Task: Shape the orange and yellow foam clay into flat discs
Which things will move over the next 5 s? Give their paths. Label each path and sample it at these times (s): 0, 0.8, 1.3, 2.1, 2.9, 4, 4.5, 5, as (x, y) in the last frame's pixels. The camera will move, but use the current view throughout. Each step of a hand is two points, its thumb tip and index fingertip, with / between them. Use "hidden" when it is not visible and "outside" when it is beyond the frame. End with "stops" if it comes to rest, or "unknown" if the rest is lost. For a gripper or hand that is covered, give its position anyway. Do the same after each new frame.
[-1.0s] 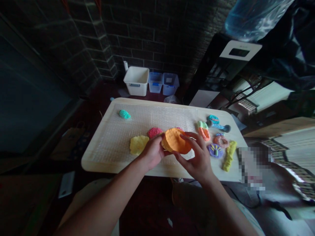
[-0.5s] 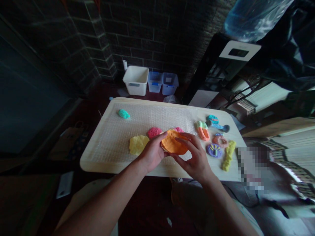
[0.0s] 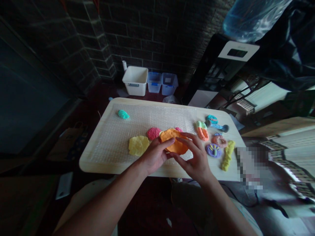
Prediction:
orange and yellow foam clay disc: (174, 142) (172, 139) (172, 145) (173, 150) (174, 154) (174, 143) (173, 134) (166, 127)
left hand: (177, 138)/(178, 132) (174, 138)/(176, 132) (175, 140)/(173, 139) (175, 141)/(175, 144) (174, 141)/(177, 143) (172, 138)/(171, 139) (173, 139)/(170, 134) (167, 135)/(164, 134)
right hand: (173, 152)/(176, 139) (182, 145)/(179, 145) (178, 145)/(176, 142) (176, 141)/(173, 145) (174, 142)/(173, 148) (182, 137)/(176, 142) (178, 140)/(173, 137) (169, 141)/(168, 140)

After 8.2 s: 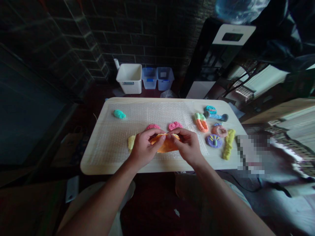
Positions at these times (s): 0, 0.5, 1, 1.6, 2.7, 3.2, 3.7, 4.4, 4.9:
left hand: (166, 136)/(166, 136) (167, 137)/(165, 137) (166, 136)/(166, 135) (167, 137)/(167, 137) (166, 135)/(166, 136) (167, 136)/(168, 136) (164, 134)/(165, 135) (163, 132)/(164, 132) (161, 130)/(162, 130)
right hand: (167, 137)/(167, 137) (166, 136)/(167, 139) (168, 137)/(167, 137) (167, 137)/(168, 139) (167, 136)/(166, 137) (166, 138)/(168, 138) (166, 137)/(167, 139) (168, 133)/(166, 133) (172, 130)/(169, 132)

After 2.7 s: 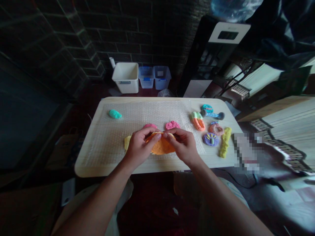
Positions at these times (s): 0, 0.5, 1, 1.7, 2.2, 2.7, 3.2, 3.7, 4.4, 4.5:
left hand: (162, 135)/(162, 136) (163, 136)/(165, 136) (160, 134)/(161, 135) (159, 132)/(160, 131) (157, 130)/(158, 129) (166, 134)/(167, 135) (167, 134)/(167, 133) (166, 135)/(166, 133) (167, 136)/(167, 135) (168, 136)/(166, 135)
right hand: (163, 136)/(163, 137) (162, 137)/(164, 137) (162, 137)/(163, 138) (164, 132)/(162, 132) (168, 129)/(165, 131) (166, 133)/(166, 136) (167, 133)/(166, 133) (170, 131)/(167, 133) (166, 134)/(166, 138) (168, 133)/(166, 135)

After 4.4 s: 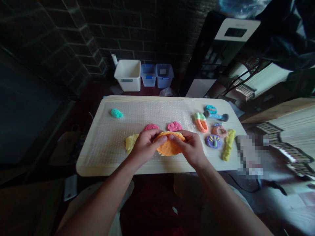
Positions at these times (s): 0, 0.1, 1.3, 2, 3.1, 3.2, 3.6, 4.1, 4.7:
left hand: (170, 138)/(169, 137) (170, 138)/(168, 137) (167, 133)/(166, 140) (168, 135)/(166, 143) (164, 132)/(165, 136) (168, 136)/(166, 138) (167, 135)/(169, 138) (166, 134)/(167, 135) (168, 137)/(168, 139)
right hand: (169, 136)/(168, 139) (170, 135)/(168, 137) (175, 133)/(170, 135) (170, 135)/(169, 140) (172, 132)/(167, 134) (170, 134)/(166, 135) (166, 137)/(167, 138) (174, 131)/(170, 133) (165, 137)/(169, 140)

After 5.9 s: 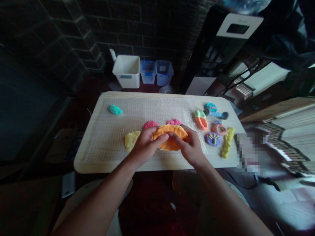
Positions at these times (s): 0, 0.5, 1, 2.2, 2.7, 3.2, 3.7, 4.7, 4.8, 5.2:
orange and yellow foam clay disc: (170, 137) (168, 133) (169, 135) (167, 134) stops
left hand: (170, 135)/(170, 133) (163, 128)/(164, 131) (171, 136)/(169, 132) (168, 136)/(166, 131) (168, 134)/(167, 132) (164, 133)/(165, 130) (170, 138)/(167, 130) stops
right hand: (168, 134)/(171, 137) (179, 127)/(175, 135) (168, 135)/(169, 136) (166, 137)/(168, 136) (172, 133)/(168, 132) (178, 132)/(172, 134) (167, 136)/(167, 137) (166, 137)/(167, 138) (165, 139)/(167, 138) (168, 137)/(167, 138)

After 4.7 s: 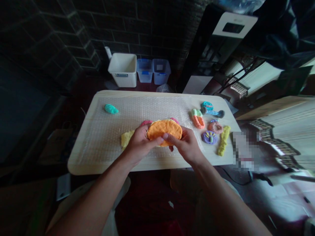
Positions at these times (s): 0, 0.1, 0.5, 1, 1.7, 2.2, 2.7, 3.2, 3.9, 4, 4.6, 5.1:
orange and yellow foam clay disc: (165, 132) (165, 132) (164, 132) (164, 125) (163, 129) (163, 126) (163, 126) (165, 128) (164, 124) (164, 124) (165, 125) (163, 123)
left hand: (168, 138)/(165, 129) (169, 139)/(166, 129) (167, 138)/(164, 128) (159, 127)/(160, 126) (169, 137)/(162, 127) (162, 130)/(161, 127) (164, 131)/(162, 126) (171, 136)/(163, 127) (161, 130)/(159, 126) (159, 127)/(159, 126) (169, 138)/(163, 126) (161, 130)/(160, 127)
right hand: (163, 137)/(164, 137) (161, 138)/(164, 137) (164, 136)/(164, 137) (175, 127)/(173, 134) (162, 135)/(164, 136) (172, 130)/(169, 135) (172, 130)/(169, 135) (162, 138)/(166, 138) (174, 130)/(171, 136) (174, 129)/(171, 135) (165, 136)/(168, 130) (172, 129)/(169, 132)

